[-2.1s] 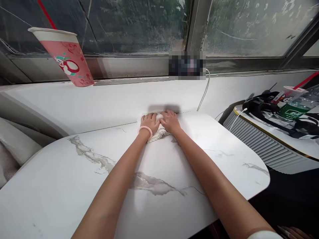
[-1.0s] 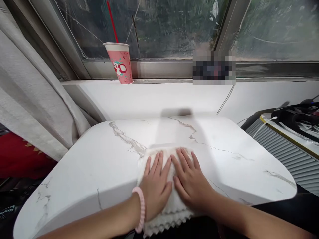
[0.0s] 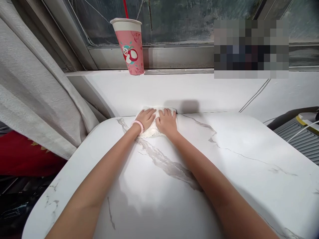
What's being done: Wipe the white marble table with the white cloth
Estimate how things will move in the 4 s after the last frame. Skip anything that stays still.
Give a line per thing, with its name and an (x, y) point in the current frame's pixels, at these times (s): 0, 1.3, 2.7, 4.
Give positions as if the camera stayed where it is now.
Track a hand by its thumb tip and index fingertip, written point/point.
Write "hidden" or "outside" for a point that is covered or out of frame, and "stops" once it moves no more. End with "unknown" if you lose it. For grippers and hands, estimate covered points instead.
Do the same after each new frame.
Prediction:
white cloth with scalloped edges: (156, 123) (113, 199) (104, 157) (139, 138)
left hand: (154, 114)/(156, 110) (110, 189)/(121, 164) (97, 152)/(105, 140) (133, 132)/(135, 125)
right hand: (159, 117)/(160, 112) (112, 198)/(118, 169) (99, 158)/(107, 143) (138, 137)/(137, 128)

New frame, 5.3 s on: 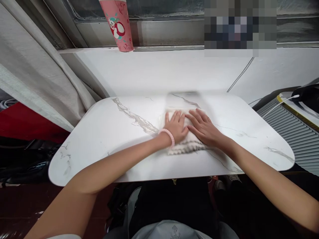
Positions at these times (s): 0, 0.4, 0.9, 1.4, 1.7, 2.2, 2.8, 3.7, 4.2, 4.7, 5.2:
white cloth with scalloped edges: (186, 132) (183, 110) (212, 134) (223, 139) (207, 119) (201, 109) (215, 157) (167, 108) (160, 123) (131, 167) (125, 123)
left hand: (187, 126)/(185, 115) (183, 102)/(181, 97) (215, 126)/(208, 115) (228, 134)/(220, 120) (210, 110)/(205, 102) (201, 103)/(198, 97) (219, 154)/(213, 135) (169, 102)/(170, 96) (158, 119)/(159, 109) (130, 162)/(133, 143) (125, 118)/(129, 110)
right hand: (188, 126)/(183, 115) (186, 105)/(185, 98) (217, 128)/(211, 118) (228, 130)/(221, 123) (211, 109)/(206, 104) (203, 101)/(200, 95) (219, 148)/(213, 130) (172, 101)/(172, 95) (161, 117)/(162, 107) (131, 160)/(131, 140) (126, 118)/(129, 109)

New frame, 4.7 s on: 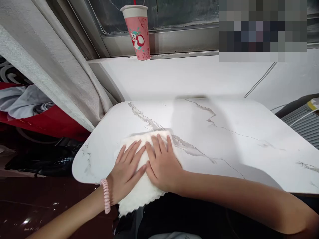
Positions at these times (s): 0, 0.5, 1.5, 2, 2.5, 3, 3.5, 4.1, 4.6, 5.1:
white cloth with scalloped edges: (145, 170) (139, 126) (105, 145) (111, 142) (145, 113) (143, 140) (159, 168) (171, 110) (186, 120) (219, 173)
left hand: (143, 165)/(147, 145) (139, 121)/(142, 113) (101, 142)/(108, 130) (110, 137)/(116, 127) (143, 107)/(144, 103) (142, 139)/(141, 126) (163, 161)/(158, 143) (171, 104)/(171, 99) (186, 116)/(184, 107) (226, 169)/(216, 148)
right hand: (145, 163)/(145, 143) (141, 121)/(143, 113) (104, 142)/(104, 133) (112, 142)/(112, 132) (146, 111)/(144, 106) (145, 143)/(142, 134) (167, 168)/(159, 153) (174, 108)/(170, 102) (190, 121)/(185, 113) (232, 177)/(217, 159)

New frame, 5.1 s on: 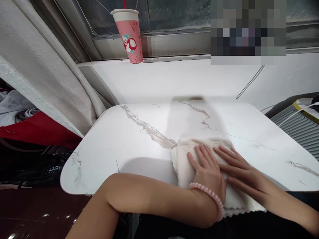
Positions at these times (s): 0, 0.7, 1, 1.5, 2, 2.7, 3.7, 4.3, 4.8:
white cloth with scalloped edges: (213, 176) (202, 115) (198, 113) (198, 140) (185, 172) (162, 115) (119, 163) (133, 119) (118, 123)
left hand: (219, 172)/(210, 151) (204, 109)/(201, 105) (199, 108)/(198, 100) (201, 135)/(200, 123) (186, 164)/(191, 146) (161, 107)/(165, 102) (118, 151)/(123, 137) (130, 109)/(134, 104) (115, 115)/(119, 110)
right hand: (226, 180)/(211, 162) (207, 109)/(203, 103) (203, 106)/(199, 101) (202, 136)/(201, 124) (189, 164)/(188, 148) (166, 108)/(166, 102) (120, 159)/(129, 143) (134, 112)/(136, 109) (119, 118)/(123, 112)

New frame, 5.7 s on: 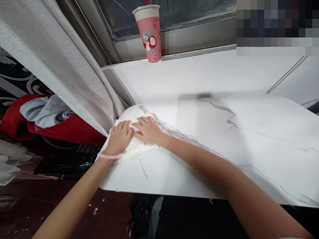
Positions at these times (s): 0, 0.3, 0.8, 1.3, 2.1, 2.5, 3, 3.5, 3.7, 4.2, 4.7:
white cloth with scalloped edges: (132, 139) (154, 115) (161, 129) (180, 177) (185, 109) (195, 115) (229, 158) (237, 131) (235, 118) (233, 115) (247, 149)
left hand: (131, 130)/(134, 122) (152, 106)/(152, 103) (158, 121)/(157, 114) (178, 163)/(172, 146) (183, 101)/(182, 98) (194, 106)/(193, 102) (233, 149)/(227, 132) (248, 121)/(237, 109) (237, 104)/(231, 100) (232, 102)/(225, 97) (247, 135)/(236, 121)
right hand: (135, 132)/(132, 126) (155, 110)/(154, 105) (164, 123)/(161, 117) (184, 171)/(177, 153) (189, 104)/(185, 98) (200, 109)/(195, 104) (235, 148)/(224, 135) (245, 114)/(234, 111) (240, 102)/(232, 100) (236, 101)/(229, 97) (251, 133)/(239, 123)

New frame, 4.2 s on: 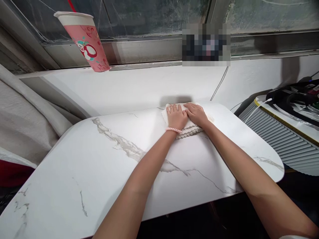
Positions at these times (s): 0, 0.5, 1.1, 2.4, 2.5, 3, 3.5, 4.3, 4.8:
white cloth with scalloped edges: (186, 121) (194, 153) (165, 150) (203, 131) (198, 125) (198, 126) (198, 185) (163, 128) (162, 123)
left hand: (183, 111)/(179, 106) (191, 142)/(184, 129) (161, 137)/(161, 126) (204, 120)/(201, 115) (197, 115)/(195, 111) (194, 117)/(191, 111) (196, 175)/(190, 153) (159, 119)/(160, 112) (159, 115)/(159, 109)
right hand: (187, 109)/(182, 106) (194, 138)/(188, 129) (166, 134)/(161, 127) (205, 119)/(199, 115) (200, 114)/(194, 111) (196, 116)/(191, 112) (197, 170)/(188, 153) (164, 117)/(160, 113) (163, 113)/(160, 110)

